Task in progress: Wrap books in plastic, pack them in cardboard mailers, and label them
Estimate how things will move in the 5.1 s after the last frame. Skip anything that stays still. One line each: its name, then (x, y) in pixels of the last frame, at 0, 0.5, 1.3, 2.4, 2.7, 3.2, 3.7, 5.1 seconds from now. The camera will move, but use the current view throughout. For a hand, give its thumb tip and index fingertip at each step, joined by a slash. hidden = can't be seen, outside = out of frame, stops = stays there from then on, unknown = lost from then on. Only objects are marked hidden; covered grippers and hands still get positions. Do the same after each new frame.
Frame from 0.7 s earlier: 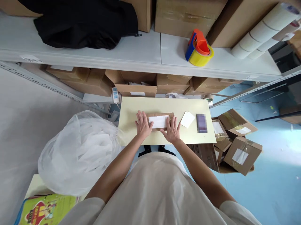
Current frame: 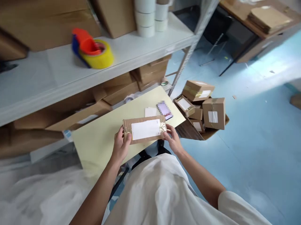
white shipping label: (146, 129) (211, 119) (201, 129) stops
small taped cardboard parcel: (144, 129) (213, 119) (201, 129) stops
left hand: (130, 133)/(126, 125) (224, 108)/(217, 96) (148, 138)/(140, 136) outside outside outside outside outside
right hand: (165, 132)/(165, 124) (232, 130)/(245, 127) (166, 118)/(165, 114) outside outside outside outside outside

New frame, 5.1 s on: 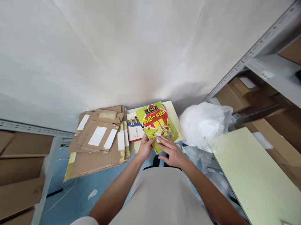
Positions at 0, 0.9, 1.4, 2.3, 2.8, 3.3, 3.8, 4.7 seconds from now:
green children's book: (158, 126) (254, 189) (281, 183) (299, 181) (291, 170) (296, 184) (297, 182) outside
left hand: (156, 138)/(155, 129) (247, 185)/(239, 180) (281, 175)/(268, 167) (286, 159)/(277, 164) (283, 157)/(268, 155) (285, 168)/(270, 164) (286, 166)/(267, 153) outside
right hand: (161, 155)/(156, 144) outside outside outside outside outside outside outside

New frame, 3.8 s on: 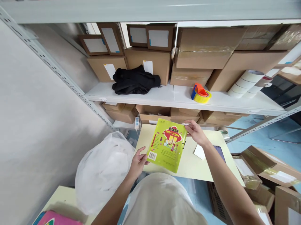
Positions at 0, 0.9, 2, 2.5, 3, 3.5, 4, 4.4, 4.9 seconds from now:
green children's book: (167, 144) (166, 136) (154, 145) (151, 138) stops
orange and blue tape dispenser with yellow tape: (201, 94) (201, 94) (201, 94) (201, 94) (201, 94) (201, 94) (201, 94) (196, 94) (202, 126)
left hand: (149, 155)/(146, 148) (150, 155)/(151, 149) (140, 154)/(142, 152) (140, 145)/(141, 144) (140, 144)/(141, 140) (159, 137)/(160, 135) (195, 97)/(188, 94) unknown
right hand: (184, 126)/(183, 125) (183, 121)/(180, 118) (159, 149)/(159, 147) (156, 143)/(156, 142) (162, 150)/(166, 145) (187, 140)/(189, 138) (210, 96)/(213, 94) (201, 93)/(203, 90) (206, 135)/(213, 126)

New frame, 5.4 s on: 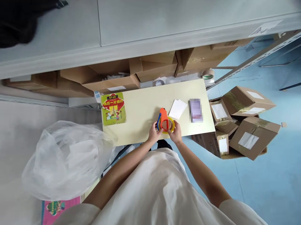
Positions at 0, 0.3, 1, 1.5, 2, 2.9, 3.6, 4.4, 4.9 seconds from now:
translucent plastic wrapping sheet: hidden hidden hidden hidden hidden outside (126, 132) (130, 135) (125, 134)
left hand: (164, 129)/(158, 122) (165, 130)/(160, 121) (158, 134)/(151, 125) (113, 159)/(112, 153) (78, 162)/(79, 159) outside (106, 136)/(105, 134) (122, 144)/(122, 140) unknown
right hand: (168, 130)/(173, 121) (170, 129)/(175, 120) (170, 129)/(177, 119) (135, 135)/(129, 133) (86, 161)/(83, 161) outside (144, 127)/(145, 122) (144, 135)/(144, 128) (117, 115)/(123, 110)

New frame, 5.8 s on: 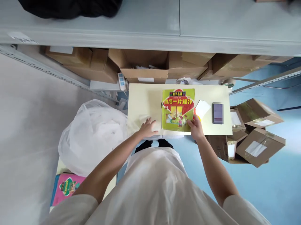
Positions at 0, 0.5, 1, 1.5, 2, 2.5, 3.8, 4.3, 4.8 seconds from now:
green children's book: (178, 110) (163, 115) (164, 116) (174, 116) (154, 118) (154, 118) (148, 108) (140, 93) (131, 95)
translucent plastic wrapping sheet: (156, 125) (148, 119) (148, 119) (156, 120) (154, 119) (154, 119) (148, 109) (140, 94) (130, 96)
left hand: (157, 131)/(156, 120) (146, 125)/(148, 114) (158, 131)/(155, 119) (171, 125)/(169, 118) (149, 121)/(148, 119) (148, 126)/(144, 120) (141, 118)/(139, 110) (132, 103)/(130, 98) (125, 107)/(125, 106)
right hand: (187, 119)/(187, 114) (173, 123)/(173, 119) (170, 120)/(173, 117) (177, 120)/(179, 118) (157, 125)/(159, 120) (164, 126)/(165, 120) (157, 115)/(157, 112) unknown

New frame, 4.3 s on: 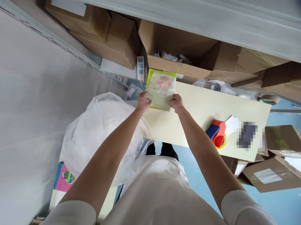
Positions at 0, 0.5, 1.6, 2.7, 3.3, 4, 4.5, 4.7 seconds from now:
green children's book: (161, 90) (151, 92) (162, 91) (162, 91) (162, 91) hidden hidden hidden
translucent plastic wrapping sheet: (161, 91) (152, 93) (164, 95) (164, 95) hidden hidden hidden hidden
left hand: (150, 101)/(149, 94) (143, 105)/(143, 104) (153, 129)/(153, 118) outside outside outside outside outside

